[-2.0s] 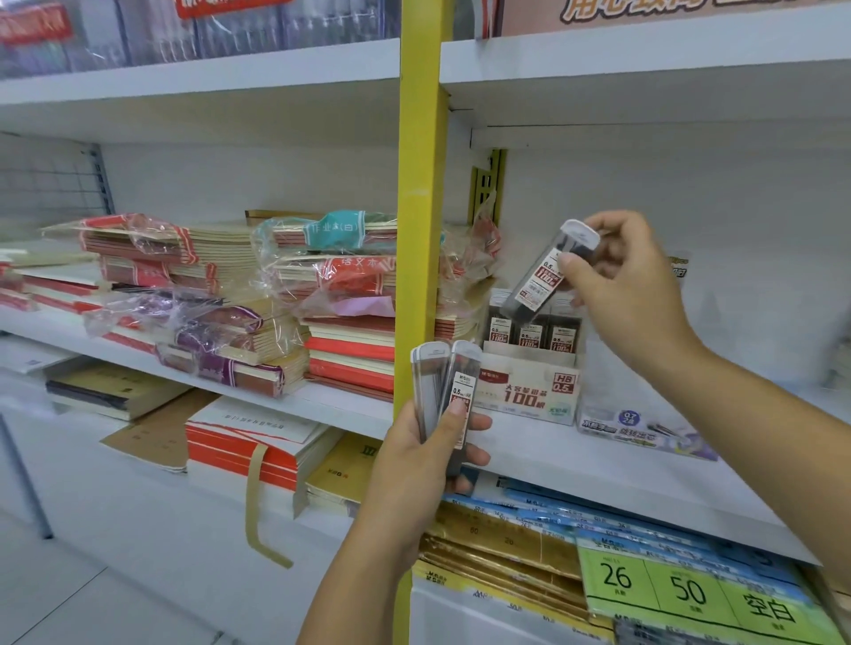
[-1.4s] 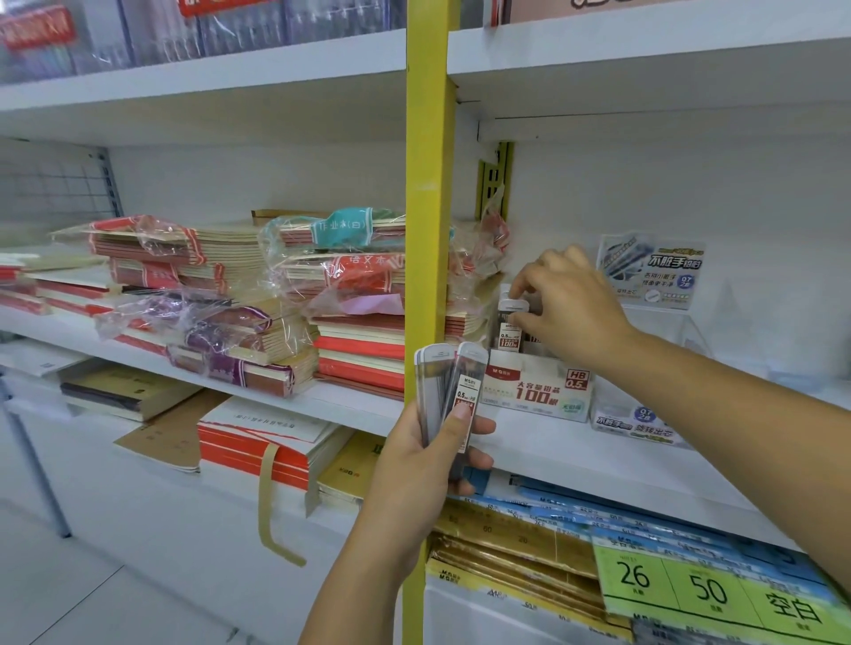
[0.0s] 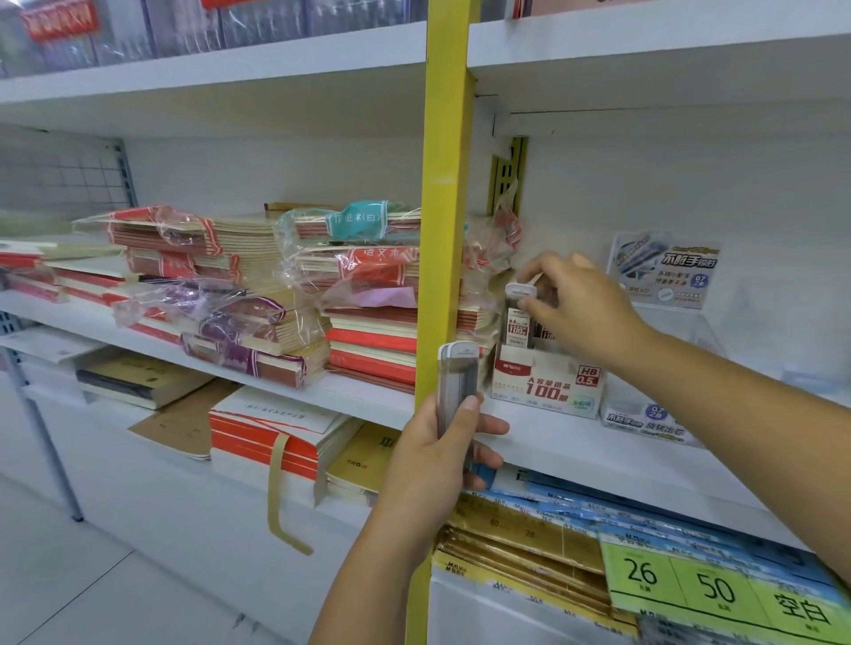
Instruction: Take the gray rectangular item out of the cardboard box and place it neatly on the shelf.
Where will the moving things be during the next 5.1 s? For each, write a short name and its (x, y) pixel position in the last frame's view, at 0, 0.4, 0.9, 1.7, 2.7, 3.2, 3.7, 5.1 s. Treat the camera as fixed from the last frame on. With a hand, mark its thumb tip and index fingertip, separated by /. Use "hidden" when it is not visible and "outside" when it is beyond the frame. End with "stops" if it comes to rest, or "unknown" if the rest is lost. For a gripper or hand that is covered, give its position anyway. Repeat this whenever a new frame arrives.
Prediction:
gray pencil lead case: (459, 391) (469, 393) (540, 408) (550, 280) (525, 327) (525, 327) hidden hidden
gray pencil lead case: hidden hidden (503, 409) (462, 397) (500, 415) (561, 288) (521, 326) hidden
left hand: (470, 394)/(481, 385) (481, 397)/(487, 388) (523, 419)/(539, 411) (474, 406)/(496, 403) (523, 414)/(539, 401) (526, 415)/(514, 361) (543, 421)/(526, 361) outside
right hand: (516, 296)/(519, 275) (535, 306)/(532, 283) (557, 386)/(556, 362) (564, 256)/(565, 232) (511, 366)/(500, 358) (582, 256)/(589, 247) (529, 301)/(525, 287) outside

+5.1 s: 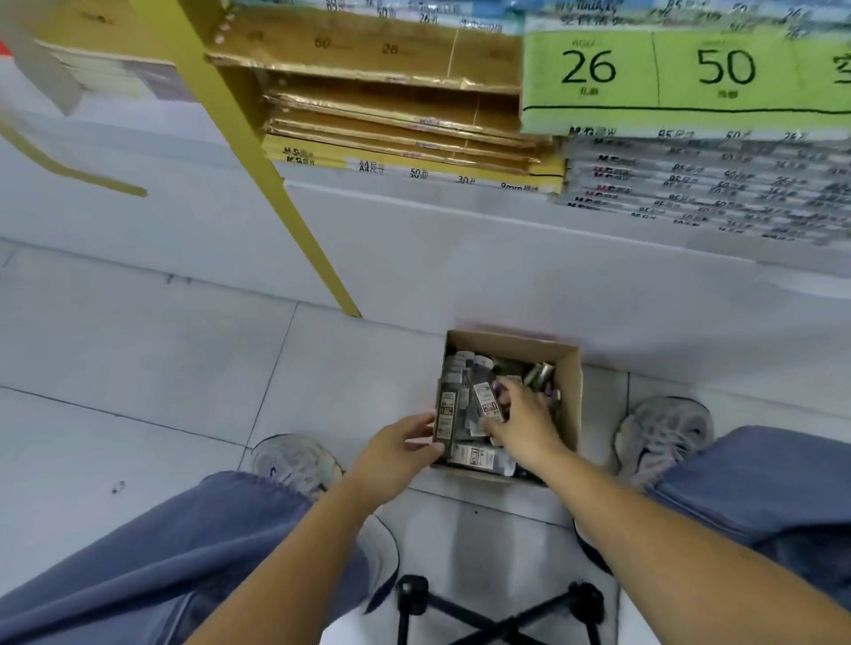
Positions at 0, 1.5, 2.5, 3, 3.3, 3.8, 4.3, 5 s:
gray pencil lead case: hidden (468, 402) (533, 309) hidden hidden hidden hidden hidden
left hand: (437, 445)/(440, 417) (437, 443)/(443, 411) (565, 338)/(564, 286) outside unknown
right hand: (479, 419)/(497, 380) (442, 412)/(450, 380) (542, 283)/(506, 251) unknown

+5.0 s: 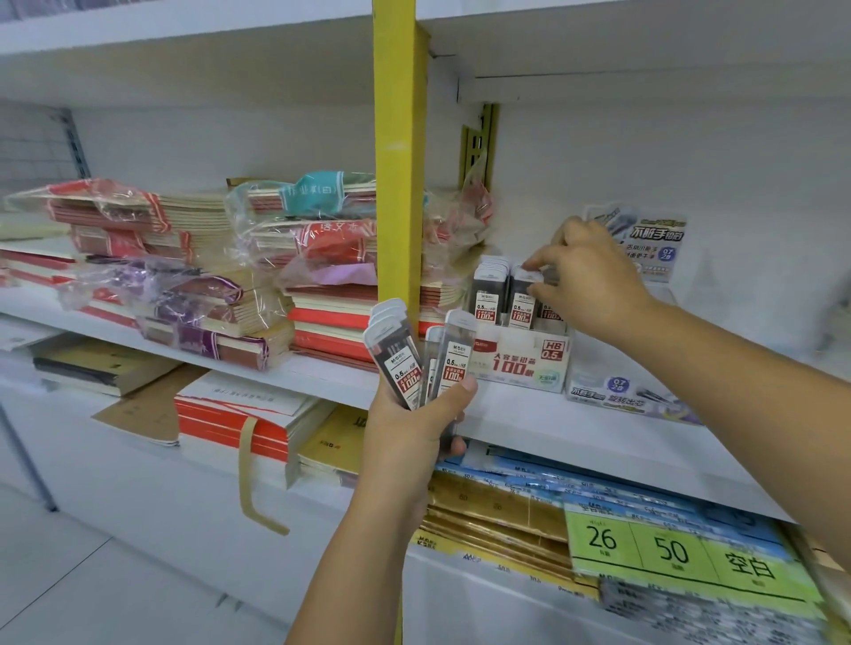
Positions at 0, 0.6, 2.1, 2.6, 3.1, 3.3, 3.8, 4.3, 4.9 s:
gray pencil lead case: (453, 362) (490, 395) (523, 305) hidden hidden hidden hidden hidden hidden
gray pencil lead case: hidden hidden (485, 422) (530, 276) (520, 305) (519, 305) (518, 308) (518, 308) hidden
gray pencil lead case: hidden hidden hidden (442, 398) (447, 394) (453, 393) (527, 336) (536, 263) (520, 305)
gray pencil lead case: (400, 362) (430, 377) (441, 382) (435, 381) (437, 379) (442, 379) (438, 376) (432, 374) (441, 373)
left hand: (471, 377)/(445, 358) (491, 380)/(487, 372) (483, 390)/(487, 391) (467, 393)/(467, 395) (473, 387)/(465, 408) (481, 388)/(470, 404) (452, 385)/(469, 392) (445, 378)/(459, 391) (459, 382)/(465, 383)
right hand: (530, 281)/(528, 256) (495, 357)/(495, 340) (499, 392)/(492, 366) (547, 251)/(539, 231) (529, 288)/(533, 263) (504, 302)/(498, 306) (551, 301)/(565, 295) (544, 235)/(564, 220) (530, 284)/(528, 265)

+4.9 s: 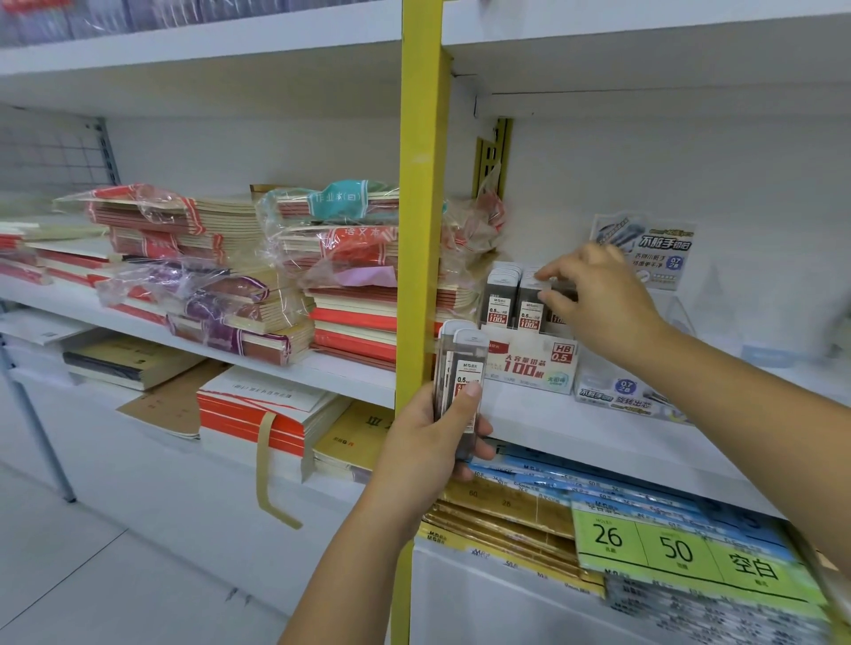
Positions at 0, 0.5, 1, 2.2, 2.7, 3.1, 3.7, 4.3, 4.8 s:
gray pencil lead case: (465, 382) (519, 377) (573, 298) hidden hidden hidden hidden hidden hidden
gray pencil lead case: hidden (489, 372) (487, 373) (567, 299) (568, 311) (567, 316) (567, 316) hidden hidden
gray pencil lead case: (456, 371) (480, 369) (471, 367) (478, 378) (472, 376) (488, 368) (594, 271) (564, 313) (591, 330)
left hand: (473, 379)/(478, 381) (500, 381)/(513, 393) (484, 376)/(497, 366) (484, 378)/(503, 385) (478, 375)/(497, 384) (494, 371)/(508, 370) (543, 372)/(530, 317) (544, 384)/(534, 328) (546, 519)/(553, 477)
right hand: (541, 289)/(540, 271) (532, 337)/(535, 324) (573, 276)/(581, 259) (585, 272)/(589, 256) (564, 296)/(567, 280) (581, 286)/(571, 267) (603, 252)/(602, 228) (570, 293)/(565, 274) (697, 423)/(675, 398)

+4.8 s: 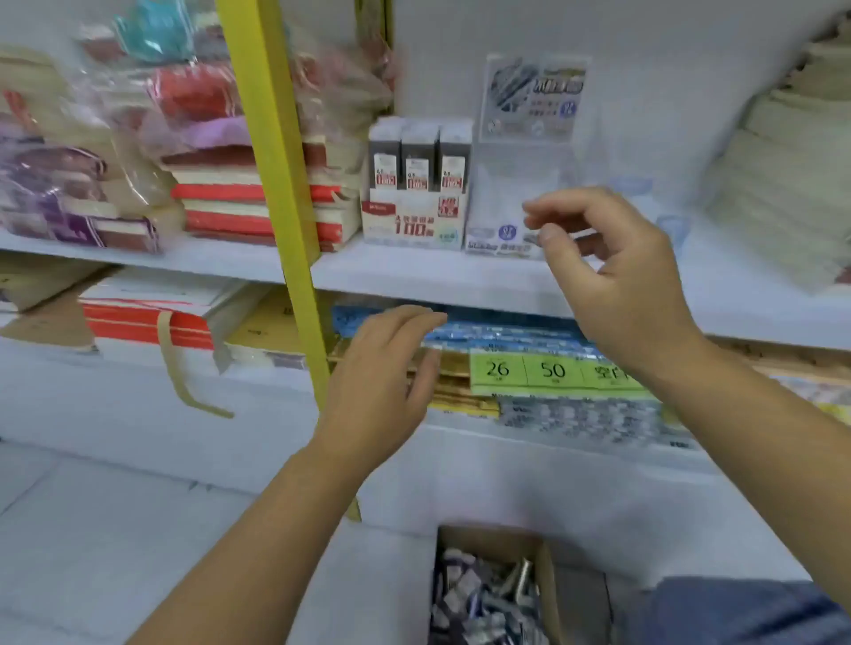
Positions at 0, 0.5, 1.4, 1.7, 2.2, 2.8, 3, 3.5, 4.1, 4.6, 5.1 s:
gray pencil lead case: hidden hidden hidden hidden (478, 574) (530, 446) (558, 382) (506, 339) (493, 309) (492, 320) (454, 348)
bunch of gray pencil lead cases: hidden outside outside outside (476, 608) (485, 473) (492, 413) (472, 412) (396, 342) (421, 346) (371, 305)
left hand: (430, 349)/(437, 312) (438, 615)/(424, 574) (432, 643)/(427, 602) (433, 640)/(429, 601) (450, 605)/(430, 555) (461, 469)/(458, 455) (461, 412)/(455, 391) (467, 429)/(455, 410) (420, 345)/(423, 342) (442, 358)/(439, 358) (412, 317)/(400, 313)
right hand: (545, 229)/(523, 205) (492, 605)/(483, 580) outside/(470, 624) outside/(468, 626) (482, 627)/(469, 579) (510, 477)/(493, 438) (535, 415)/(514, 360) (493, 388)/(471, 329) (476, 300)/(461, 288) (476, 305)/(457, 308) (444, 355)/(426, 324)

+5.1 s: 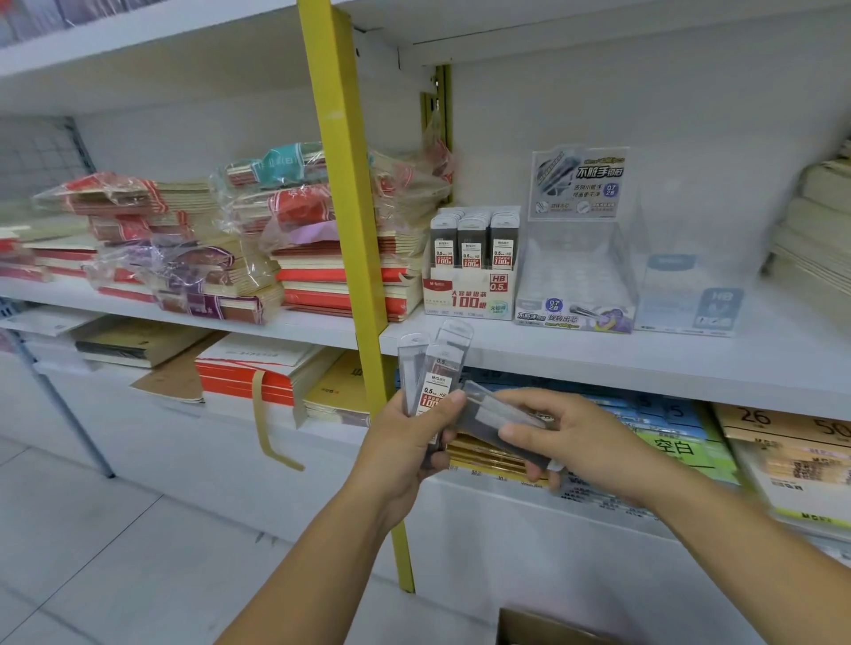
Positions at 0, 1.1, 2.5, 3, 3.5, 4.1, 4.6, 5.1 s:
gray pencil lead case: (505, 423) (528, 397) (421, 217) (421, 217) (421, 217) (421, 217) (421, 217) hidden
gray pencil lead case: hidden (505, 370) (428, 284) (443, 191) (435, 255) (417, 225) (417, 225) hidden
gray pencil lead case: hidden (475, 404) (411, 317) (387, 316) (385, 311) (401, 314) (449, 201) (439, 257)
bunch of gray pencil lead cases: (431, 383) (459, 383) (389, 304) (367, 305) (360, 304) (374, 301) (371, 305) (366, 304)
left hand: (467, 393)/(456, 387) (507, 413)/(496, 392) (432, 317)/(406, 301) (406, 310)/(388, 301) (390, 314)/(384, 300) (411, 312)/(405, 300) (375, 307)/(387, 298) (370, 306)/(381, 298)
right hand: (496, 429)/(479, 399) (515, 374)/(515, 343) (494, 214)/(483, 207) (460, 169)/(457, 145) (440, 236)/(438, 219) (396, 269)/(411, 254) (463, 166)/(473, 151) (440, 243)/(443, 214)

